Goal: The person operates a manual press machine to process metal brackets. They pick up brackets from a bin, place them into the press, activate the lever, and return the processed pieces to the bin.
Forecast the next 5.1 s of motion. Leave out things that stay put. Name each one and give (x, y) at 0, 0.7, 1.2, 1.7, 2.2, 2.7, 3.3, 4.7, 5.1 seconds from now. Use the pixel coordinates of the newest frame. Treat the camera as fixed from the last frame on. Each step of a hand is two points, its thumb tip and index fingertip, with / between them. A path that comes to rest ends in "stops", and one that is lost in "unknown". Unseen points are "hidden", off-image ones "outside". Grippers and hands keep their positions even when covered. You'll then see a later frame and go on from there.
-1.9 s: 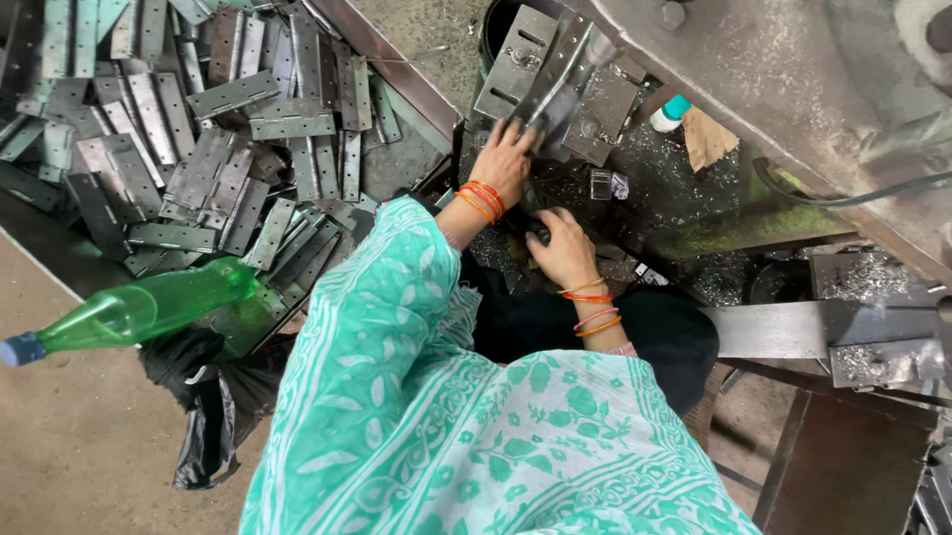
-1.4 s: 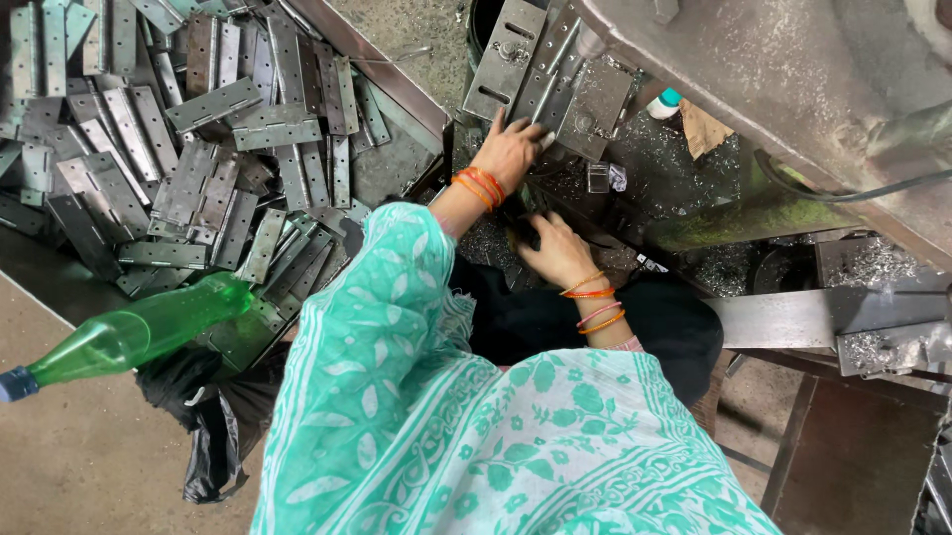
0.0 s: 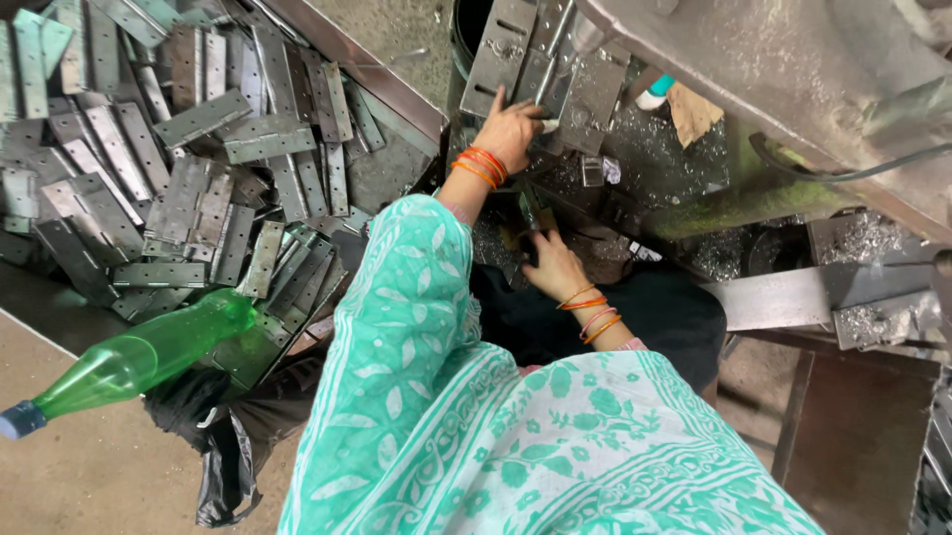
bent metal lever with black grip: (531, 227) (529, 233) (526, 241) (526, 208) (533, 224) (528, 231) (533, 207) (526, 223) (517, 208)
steel hinge bracket: (546, 80) (547, 80) (551, 82) (545, 78) (549, 74) (547, 69) (558, 47) (542, 64) (525, 86)
left hand: (518, 151)/(551, 122) (517, 155)/(548, 129) (529, 146)/(541, 116) (530, 120)/(524, 110) (532, 113)/(530, 93) (534, 107)/(528, 100) (544, 87)/(544, 77) (543, 87)/(539, 56) (522, 115)/(525, 87)
right hand: (526, 266)/(533, 233) (524, 274)/(523, 239) (508, 276)/(513, 248) (526, 235)/(538, 214) (524, 262)/(529, 226) (513, 271)/(518, 242) (525, 247)/(534, 221) (513, 262)/(519, 226) (500, 250)/(509, 222)

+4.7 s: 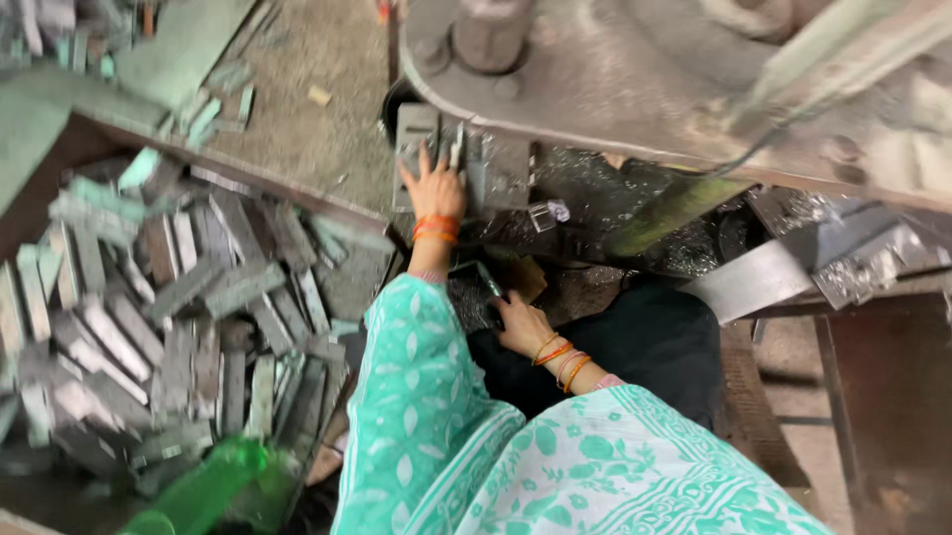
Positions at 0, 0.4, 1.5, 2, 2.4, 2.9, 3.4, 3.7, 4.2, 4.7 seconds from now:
bent metal lever with black grip: (492, 288) (481, 280) (477, 269) (480, 275) (481, 277) (476, 275) (478, 274) (481, 272) stops
steel hinge bracket: (458, 152) (453, 177) (454, 171) (459, 208) (457, 201) (426, 210) (441, 199) (437, 199) (488, 205) (451, 181)
left hand: (465, 169)/(454, 145) (453, 199)/(449, 176) (451, 209)/(447, 190) (458, 254)/(449, 237) (452, 238)/(448, 226) (425, 226)/(419, 204) (439, 217)/(434, 196) (433, 205)/(420, 199) (452, 196)/(458, 185) (434, 200)/(428, 172)
right hand: (491, 329)/(486, 294) (473, 323)/(474, 294) (474, 308)/(480, 287) (486, 313)/(487, 286) (483, 309)/(488, 283) (479, 308)/(479, 285) (476, 305)/(476, 281) (474, 286)/(477, 254) (513, 218)/(518, 200) (474, 235)/(460, 201)

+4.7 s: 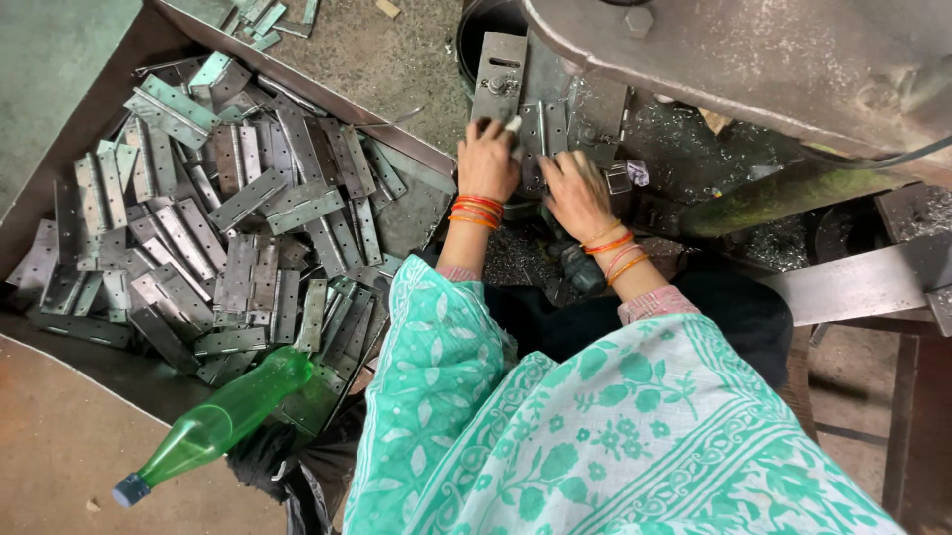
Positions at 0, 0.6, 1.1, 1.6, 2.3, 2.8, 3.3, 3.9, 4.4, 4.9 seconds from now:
bent metal lever with black grip: (564, 244) (551, 225) (552, 255) (558, 257) (558, 256) (559, 231) (559, 254) (570, 234) (564, 235) (573, 239)
steel hinge bracket: (541, 137) (542, 123) (539, 122) (546, 97) (555, 83) (554, 81) (554, 84) (572, 63) stops
left hand: (514, 153)/(514, 122) (524, 171)/(532, 135) (528, 169)/(531, 129) (548, 140)/(535, 112) (553, 116)/(547, 101) (550, 119)/(544, 94) (556, 118)/(544, 92) (419, 231)/(405, 215) (350, 250)/(322, 240) (352, 268)/(300, 254)
right hand: (551, 198)/(544, 159) (547, 262)/(548, 223) (547, 304)/(550, 271) (551, 296)/(551, 264) (552, 295)/(553, 262) (558, 265)/(564, 235) (551, 296)/(555, 261) (578, 252)/(577, 228) (575, 256)/(574, 231) (573, 265)/(573, 242)

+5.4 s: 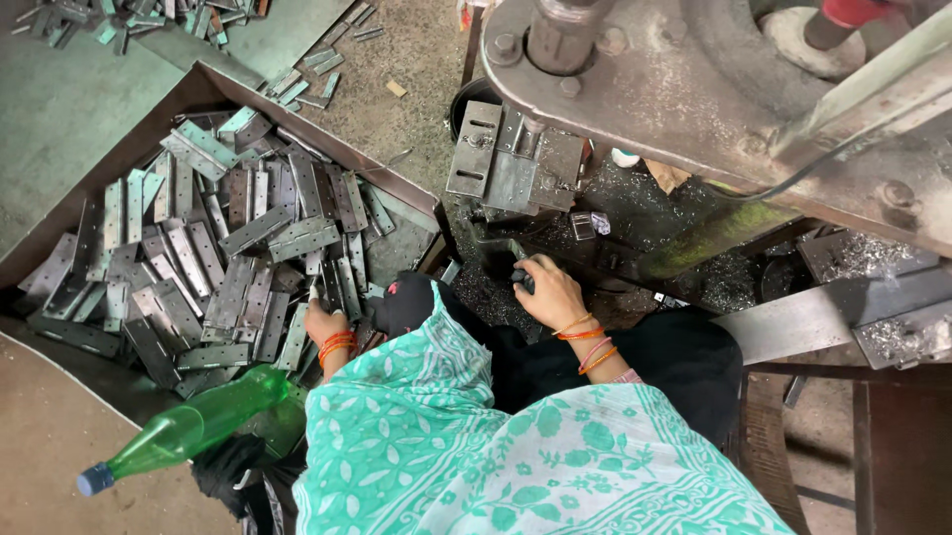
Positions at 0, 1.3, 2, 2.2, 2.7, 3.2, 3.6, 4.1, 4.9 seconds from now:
bent metal lever with black grip: (519, 259) (523, 261) (518, 267) (517, 277) (509, 263) (503, 263) (514, 283) (514, 252) (519, 257)
steel hinge bracket: (326, 287) (507, 179) (506, 163) (504, 162) (502, 151) (497, 157) (505, 146) (513, 134) (515, 124)
left hand: (335, 303)/(308, 276) (509, 222)/(497, 187) (504, 211)/(499, 173) (508, 202)/(499, 172) (496, 202)/(493, 179) (491, 196)/(487, 174) (502, 174)/(498, 158) (506, 167)/(507, 158) (513, 156)/(508, 134)
right hand: (516, 287)/(518, 267) (516, 287)/(519, 259) (515, 310)/(518, 277) (515, 318)/(517, 286) (511, 307)/(515, 273) (502, 306)/(506, 278) (506, 316)/(507, 288) (514, 281)/(521, 258) (516, 290)/(523, 265)

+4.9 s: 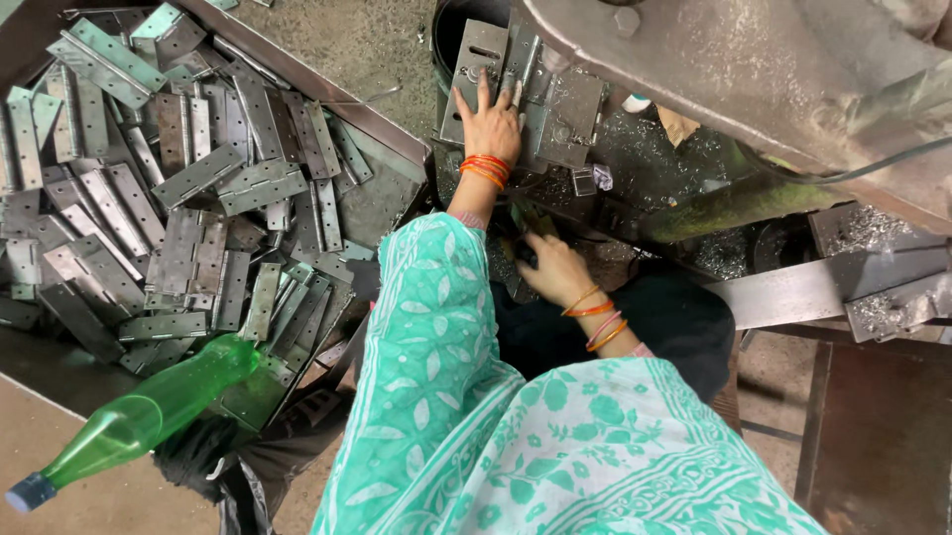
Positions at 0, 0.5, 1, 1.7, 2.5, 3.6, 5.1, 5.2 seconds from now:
bent metal lever with black grip: (524, 230) (522, 246) (516, 245) (518, 240) (531, 251) (526, 241) (535, 238) (526, 251)
steel hinge bracket: (528, 71) (528, 71) (513, 134) (502, 181) (516, 138) (520, 102) (533, 64) (532, 63)
left hand: (523, 111)/(518, 83) (523, 110)/(516, 86) (506, 192)/(498, 174) (485, 191)/(501, 167) (491, 136)/(481, 108) (524, 145)/(511, 113) (528, 109)/(521, 93) (529, 105)/(521, 88)
right hand: (520, 268)/(527, 240) (515, 291)/(516, 257) (514, 274)/(519, 251) (510, 266)/(522, 242) (533, 188)/(531, 171) (525, 280)/(531, 246) (528, 273)/(535, 240) (519, 284)/(527, 250)

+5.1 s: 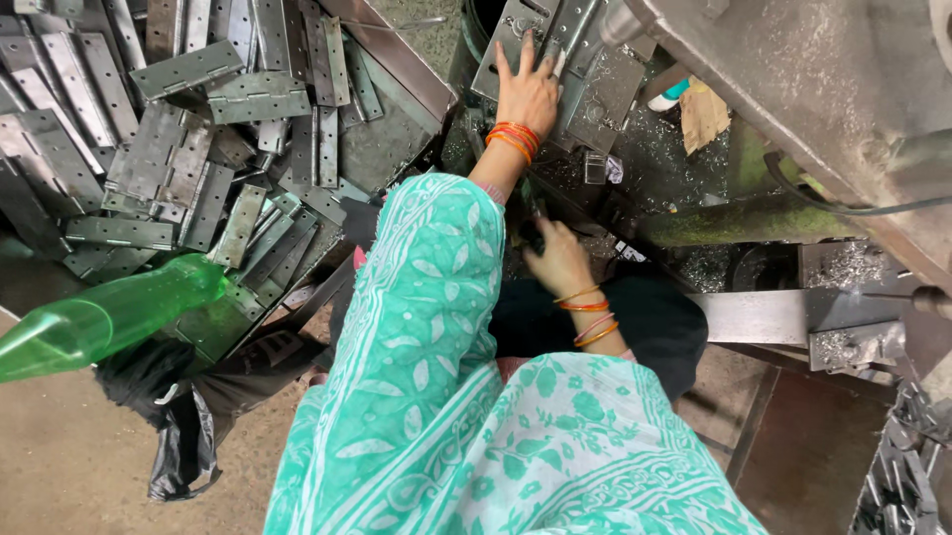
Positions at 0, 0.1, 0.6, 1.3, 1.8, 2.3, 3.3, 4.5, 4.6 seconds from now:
steel hinge bracket: hidden hidden hidden (313, 151) (336, 168) (533, 116) (561, 79) (573, 54) (573, 61)
left hand: (559, 83)/(554, 64) (561, 78)/(556, 59) (541, 105)/(534, 82) (321, 165)/(284, 134) (331, 180)/(295, 144) (504, 112)/(500, 71) (543, 125)/(544, 88) (559, 99)/(558, 81) (562, 105)/(557, 81)
right hand: (523, 251)/(536, 219) (511, 260)/(526, 228) (537, 253)/(543, 223) (536, 230)/(541, 207) (535, 238)/(540, 216) (533, 249)/(538, 222) (515, 262)/(522, 233) (524, 264)/(535, 234) (525, 264)/(535, 234)

